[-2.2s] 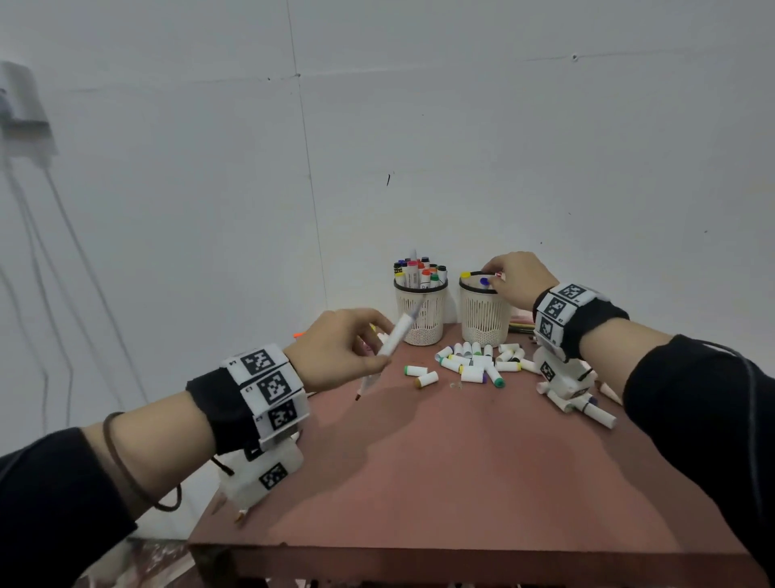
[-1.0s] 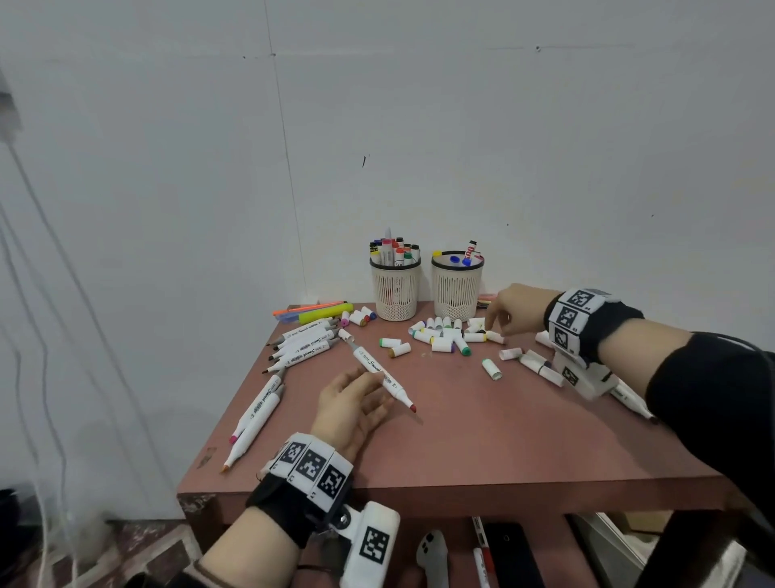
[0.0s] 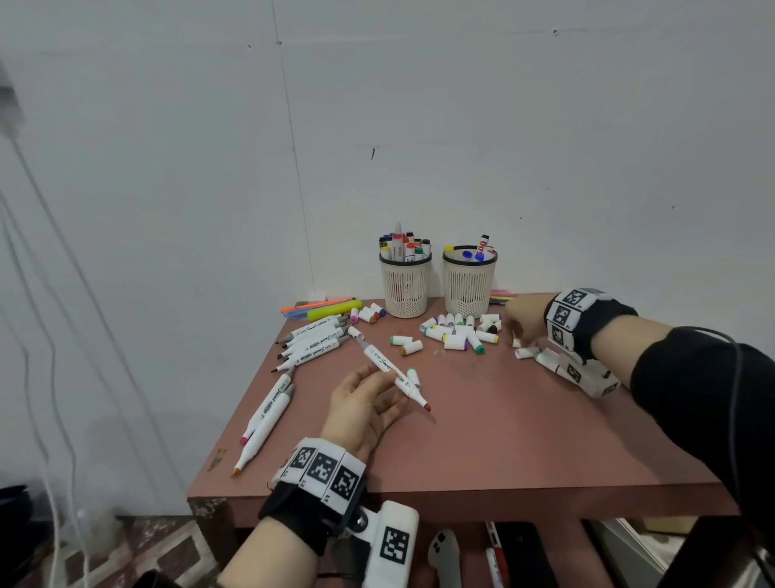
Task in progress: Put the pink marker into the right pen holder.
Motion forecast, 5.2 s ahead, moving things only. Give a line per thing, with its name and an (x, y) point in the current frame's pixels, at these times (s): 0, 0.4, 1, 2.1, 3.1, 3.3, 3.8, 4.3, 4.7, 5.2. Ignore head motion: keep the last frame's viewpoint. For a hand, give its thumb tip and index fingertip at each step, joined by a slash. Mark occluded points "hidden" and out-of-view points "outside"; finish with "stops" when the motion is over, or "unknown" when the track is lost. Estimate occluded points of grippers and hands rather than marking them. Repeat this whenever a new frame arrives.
white cap with pink end: hidden (501, 307) (462, 365) (440, 393) (434, 402) (435, 406) (433, 401) (422, 402) (419, 407) (417, 411)
left hand: (398, 373)/(390, 363) (397, 372)/(389, 363) (391, 370)/(380, 365) (384, 366)/(375, 356) (399, 381)/(404, 376) (401, 384)/(407, 382) (397, 376)/(402, 372) (390, 369)/(395, 366) (397, 366)/(386, 360) (399, 367)/(390, 357)
right hand: (525, 338)/(511, 344) (510, 305)/(489, 308) (466, 373)/(463, 353) (446, 399)/(438, 385) (441, 410)/(436, 393) (439, 415)/(436, 398) (438, 411)/(433, 392) (494, 362)/(485, 342) (546, 325)/(531, 321) (562, 336)/(550, 332)

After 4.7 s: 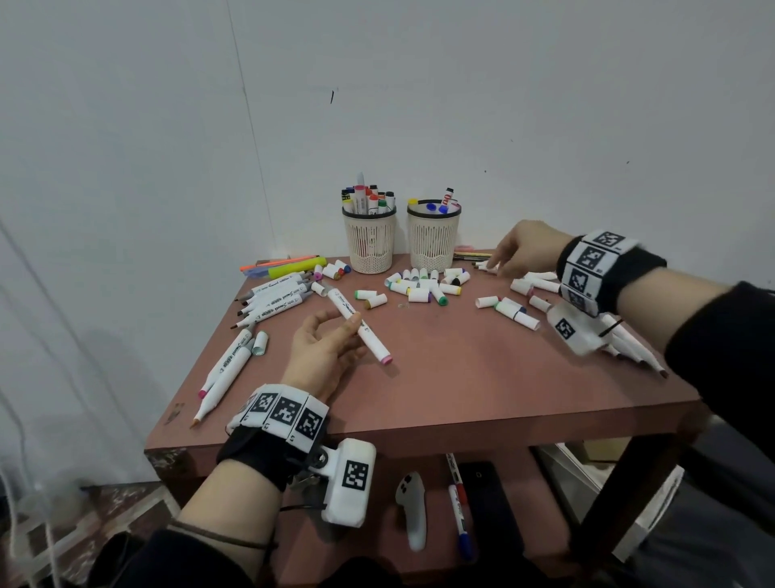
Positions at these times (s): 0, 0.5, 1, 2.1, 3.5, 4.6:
white marker with pink tip: (357, 324) (361, 325) (360, 321) (390, 314) (396, 341) (395, 323)
white cap with pink end: (383, 354) (380, 358) (372, 364) hidden hidden (350, 353)
white cap with pink end: hidden (519, 288) (504, 276) (439, 310) (440, 332) (442, 293)
left hand: (359, 315)/(349, 310) (362, 316)/(353, 307) (362, 314)/(356, 302) (370, 324)/(371, 323) (382, 345)/(383, 339) (326, 352)/(324, 338)
right hand: (506, 274)/(492, 271) (521, 287)/(510, 283) (511, 283)/(494, 278) (447, 303)/(443, 289) (439, 331)/(444, 319) (445, 294)/(442, 274)

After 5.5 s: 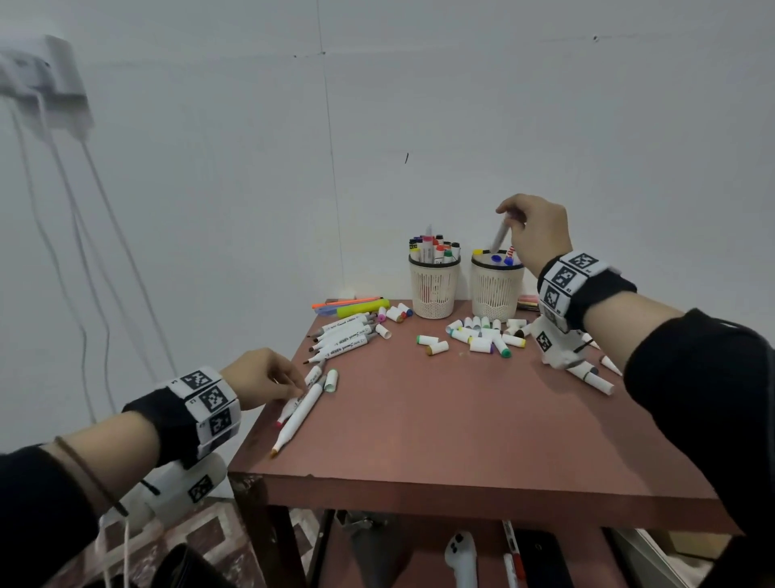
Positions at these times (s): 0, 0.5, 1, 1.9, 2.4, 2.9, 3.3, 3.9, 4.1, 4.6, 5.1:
white marker with pink tip: (500, 236) (501, 251) stops
white marker with pink tip: (289, 407) (286, 381) (302, 343) (393, 382) (386, 375) (386, 373) (385, 370) (384, 370) (386, 374) (394, 376) (395, 377)
white cap with pink end: (507, 221) (503, 244) (506, 252) stops
white cap with pink end: hidden hidden hidden hidden hidden hidden hidden (390, 311) (400, 305) (440, 329) (459, 370)
left hand: (299, 396)/(307, 392) (283, 390)/(291, 385) (308, 349)/(312, 342) (395, 386)/(398, 370) (391, 379)/(392, 365) (394, 377)/(395, 362) (395, 377)/(397, 364) (394, 378)/(394, 362) (394, 376)/(394, 359) (403, 373)/(399, 360) (403, 372)/(396, 359)
right hand: (519, 216)/(501, 211) (508, 240)/(499, 235) (507, 256)/(502, 244) (485, 350)/(470, 338) (417, 326)/(401, 321) (397, 316)/(379, 305) (397, 319)/(385, 315) (404, 306)/(394, 311) (411, 301)/(391, 297) (451, 339)/(433, 323) (459, 383)/(457, 361)

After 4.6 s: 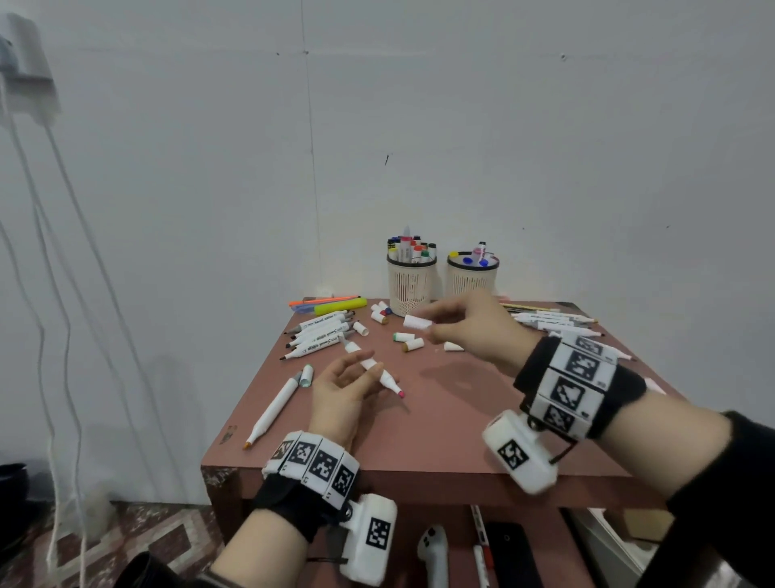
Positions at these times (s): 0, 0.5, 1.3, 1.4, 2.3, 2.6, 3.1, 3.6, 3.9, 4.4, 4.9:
white marker with pink tip: (372, 367) (371, 368) (369, 368) (372, 370) (375, 385) (379, 385) (382, 382) (381, 380) stops
white cap with pink end: (417, 323) (434, 362) (415, 390) (412, 391) (413, 402) (410, 404) (400, 397) (390, 415) (383, 418) stops
left hand: (380, 366)/(376, 353) (380, 365)/(373, 352) (376, 363)/(366, 343) (382, 366)/(376, 345) (392, 389)/(401, 386) (392, 386)/(403, 382) (383, 367)/(371, 373) (395, 378)/(382, 362) (394, 376)/(379, 355) stops
right hand: (426, 333)/(410, 317) (434, 375)/(432, 353) (415, 401)/(409, 382) (411, 403)/(405, 384) (419, 417)/(416, 397) (415, 421)/(413, 400) (413, 405)/(415, 389) (447, 326)/(440, 319) (458, 313)/(448, 307) (440, 323)/(437, 319) (456, 327)/(446, 318)

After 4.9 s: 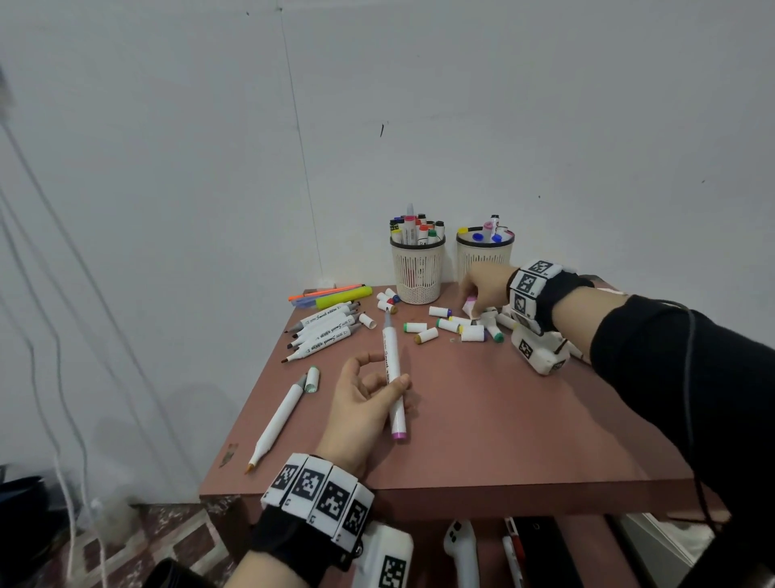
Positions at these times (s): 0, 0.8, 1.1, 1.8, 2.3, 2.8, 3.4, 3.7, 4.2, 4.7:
white marker with pink tip: (394, 376) (407, 365) (428, 371) (438, 389) (441, 385) (436, 401) (448, 394) (465, 377) (487, 260) (495, 208)
white cap with pink end: (398, 426) hidden hidden hidden hidden hidden hidden (407, 396) (444, 296) hidden
white cap with pink end: (469, 306) (487, 343) (498, 349) (516, 355) (494, 366) (488, 394) (500, 378) (527, 361) (532, 224) (508, 179)
left hand: (406, 377)/(391, 353) (401, 392)/(405, 368) (419, 392)/(418, 373) (428, 404)/(425, 382) (424, 400)/(421, 381) (418, 408)/(416, 394) (429, 404)/(425, 396) (388, 406)/(383, 391) (301, 415)/(296, 398) (287, 425)/(283, 414)
right hand: (473, 313)/(460, 303) (496, 337)/(499, 317) (505, 345)/(507, 331) (518, 358)/(519, 339) (492, 368)/(500, 352) (485, 399)/(483, 389) (492, 382)/(491, 371) (520, 363)/(521, 347) (519, 235)/(514, 214) (519, 174)/(499, 171)

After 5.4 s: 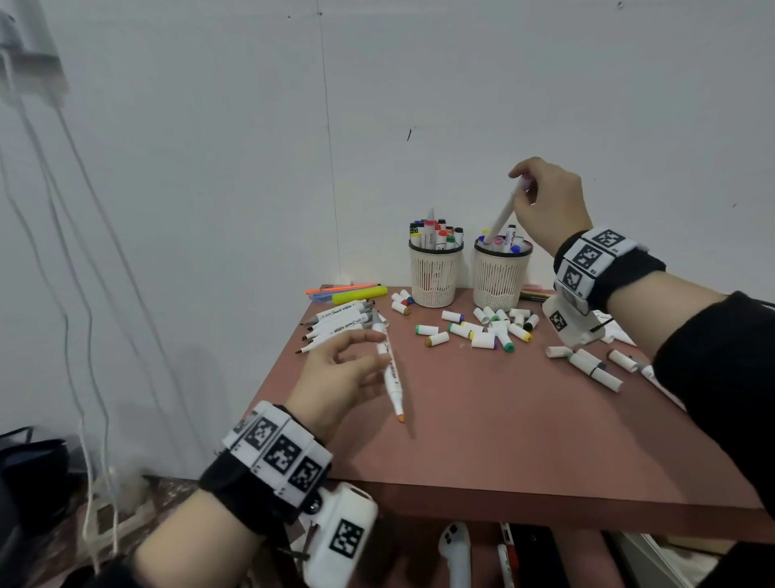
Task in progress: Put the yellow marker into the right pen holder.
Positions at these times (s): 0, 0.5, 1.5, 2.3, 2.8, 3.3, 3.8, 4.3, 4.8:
white marker with pink tip: (505, 215) (507, 220) (495, 248) (497, 240) stops
white marker with yellow tip: (390, 370) (416, 372) (406, 367) (405, 369) (409, 370) (410, 373) (413, 371) (407, 366) (422, 376)
white cap with pink end: (522, 186) (514, 190) (495, 244) stops
white cap with yellow end: hidden hidden hidden (514, 314) (517, 302) (517, 357) (475, 382) (468, 387) (455, 397)
left hand: (388, 360)/(386, 343) (414, 370)/(408, 349) (404, 365)/(397, 346) (404, 367)/(405, 350) (407, 366)/(407, 350) (408, 364)/(406, 350) (416, 371)/(405, 345) (408, 366)/(397, 340) (424, 376)/(416, 349)
right hand: (526, 188)/(512, 177) (517, 189)/(509, 179) (498, 243)/(487, 241) (525, 336)/(508, 322) (533, 310)/(516, 297) (520, 373)/(509, 349) (470, 394)/(474, 379) (465, 399)/(473, 386) (452, 415)/(458, 394)

